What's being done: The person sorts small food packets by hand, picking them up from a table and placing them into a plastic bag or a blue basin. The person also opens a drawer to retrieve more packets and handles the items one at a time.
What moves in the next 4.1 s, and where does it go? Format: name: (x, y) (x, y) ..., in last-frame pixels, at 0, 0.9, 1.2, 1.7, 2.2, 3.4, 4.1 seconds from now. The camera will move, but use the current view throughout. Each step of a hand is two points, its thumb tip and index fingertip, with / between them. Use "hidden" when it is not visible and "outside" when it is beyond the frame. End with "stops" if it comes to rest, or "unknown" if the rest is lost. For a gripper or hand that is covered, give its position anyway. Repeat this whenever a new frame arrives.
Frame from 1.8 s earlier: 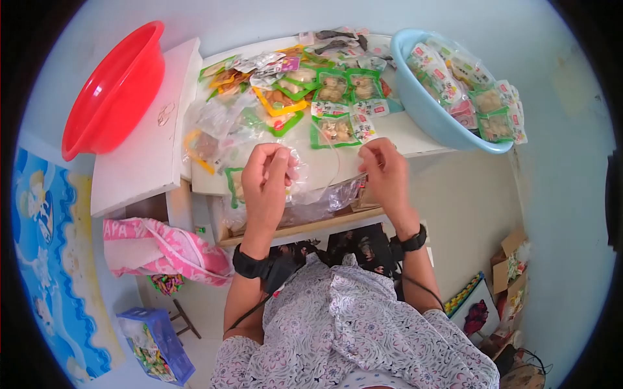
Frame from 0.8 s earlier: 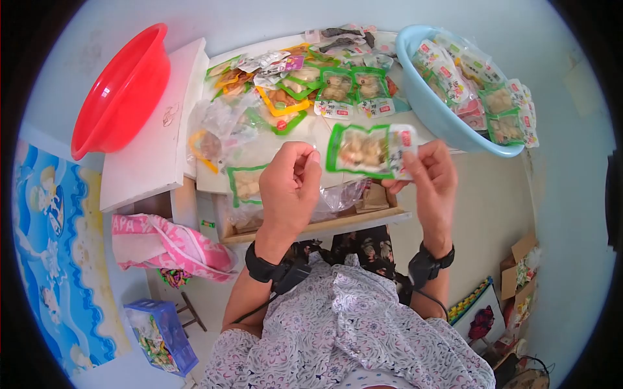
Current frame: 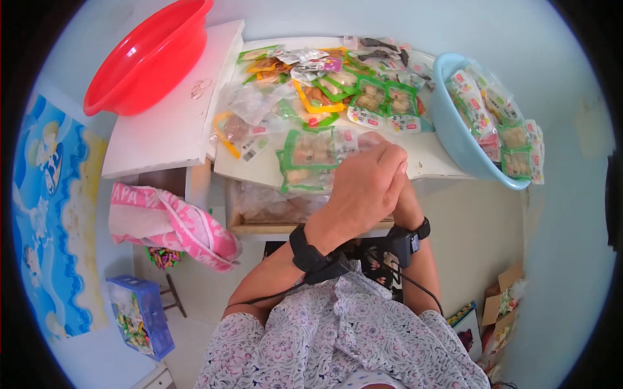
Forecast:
clear zip bag: (331, 159) (341, 154) (336, 151) (346, 151) (343, 156) (340, 154) (353, 157)
green and white snack packet: (310, 178) (313, 165) (312, 161) hidden hidden (313, 167) (316, 170)
green and white snack packet: (319, 148) (315, 131) (318, 127) (323, 126) (320, 129) (354, 139) hidden
green and white snack packet: (402, 105) (402, 105) (402, 105) (402, 105) (402, 111) (388, 172) (339, 143)
left hand: (399, 166)/(402, 160) (299, 176)/(291, 142) (336, 174)/(332, 145) (329, 177)/(328, 147) (322, 180)/(325, 151) (367, 177)/(370, 169) (396, 196)/(398, 187)
right hand: (358, 160)/(358, 152) (349, 139)/(359, 139) (356, 138)/(357, 137) (406, 134)/(423, 117) (400, 135)/(407, 128) (412, 170)/(405, 172) (364, 139)/(362, 143)

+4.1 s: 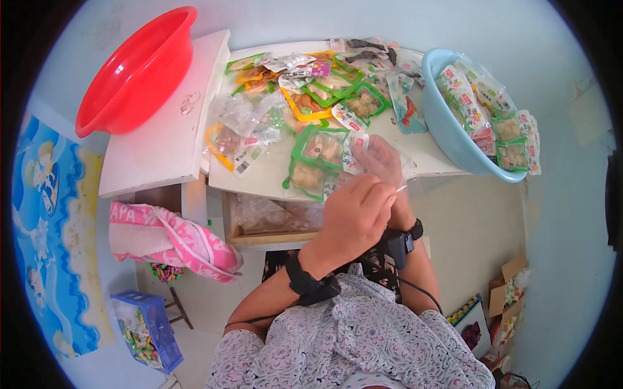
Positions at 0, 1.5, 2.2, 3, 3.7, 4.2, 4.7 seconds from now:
clear zip bag: (346, 162) (344, 158) (356, 165) (382, 164) (371, 166) (370, 173) (364, 170)
green and white snack packet: (310, 179) hidden hidden (346, 181) (333, 182) (337, 182) (316, 178)
green and white snack packet: (331, 149) (328, 145) (341, 148) (372, 153) (356, 149) (357, 153) (347, 149)
green and white snack packet: (360, 106) (361, 106) (458, 123) (388, 207) (426, 181) (394, 183) (343, 174)
left hand: (391, 200)/(392, 191) (333, 187)/(342, 162) (336, 188)/(343, 168) (389, 208)/(377, 193) (403, 189)/(395, 175) (404, 195)/(403, 193) (404, 193)/(405, 183)
right hand: (356, 143)/(355, 148) (363, 111)/(382, 83) (464, 134)/(475, 110) (413, 219)/(405, 205) (446, 188)/(439, 183) (418, 185)/(410, 180) (377, 182)/(374, 180)

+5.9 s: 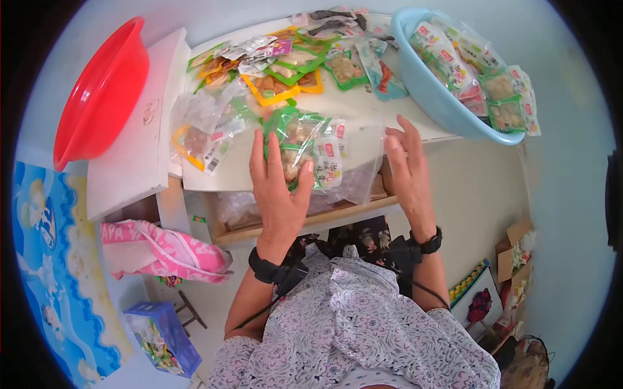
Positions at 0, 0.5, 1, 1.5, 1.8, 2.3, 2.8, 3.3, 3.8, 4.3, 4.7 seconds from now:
clear zip bag: (326, 151) (285, 103) (292, 115) (300, 96) (303, 104) (290, 120) (303, 122) (311, 141) (304, 144) (295, 131) (283, 129)
left hand: (307, 167)/(273, 134) (307, 171)/(247, 129) (316, 160)/(257, 108) (308, 140)/(285, 122) (312, 148)/(286, 118) (320, 163)/(303, 128) (308, 170)/(295, 136) (306, 165)/(283, 122) (298, 152)/(267, 105) (280, 136)/(260, 94) (233, 109)/(251, 99)
right hand: (384, 141)/(400, 119) (322, 76)/(300, 10) (327, 92)/(281, 41) (332, 145)/(379, 80) (322, 154)/(367, 93) (318, 151)/(340, 114) (323, 163)/(321, 112) (327, 149)/(320, 114) (327, 136)/(316, 121) (335, 110)/(324, 100) (351, 77)/(333, 76)

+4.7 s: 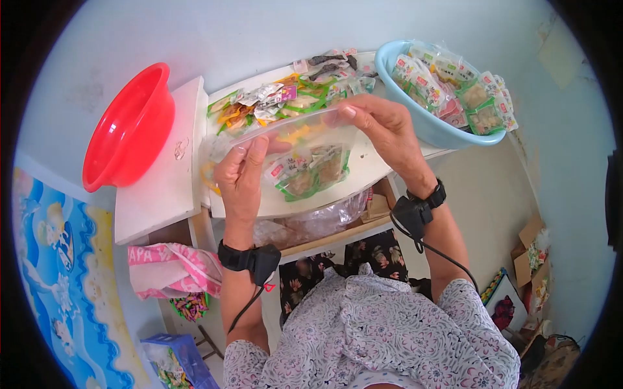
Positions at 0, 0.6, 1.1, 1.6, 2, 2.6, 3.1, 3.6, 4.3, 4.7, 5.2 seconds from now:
clear zip bag: (300, 156) (311, 167) (312, 181) (303, 185) (310, 184) (454, 40) (432, 59) stops
crumpled clear plastic bag: (216, 156) (216, 156) (216, 156) (216, 156) (216, 156) (216, 156) (216, 156) (216, 156) (216, 156) (216, 156) (236, 153)
left hand: (262, 141)/(274, 134) (272, 151)/(280, 144) (290, 179)/(258, 129) (306, 204)/(284, 163) (305, 209)/(287, 171) (305, 206)/(286, 166) (303, 202)/(286, 166) (300, 200)/(289, 168) (286, 239)/(282, 226) (270, 209)/(267, 201) (255, 173)/(248, 163)
right hand: (344, 112)/(332, 113) (340, 128)/(344, 139) (332, 157)/(345, 156) (319, 178)/(320, 160) (329, 165)/(343, 162) (471, 28)/(477, 38) (438, 47)/(443, 53) (436, 34)/(431, 22) (370, 213)/(370, 207) (349, 217)/(350, 211) (349, 220)/(352, 217)

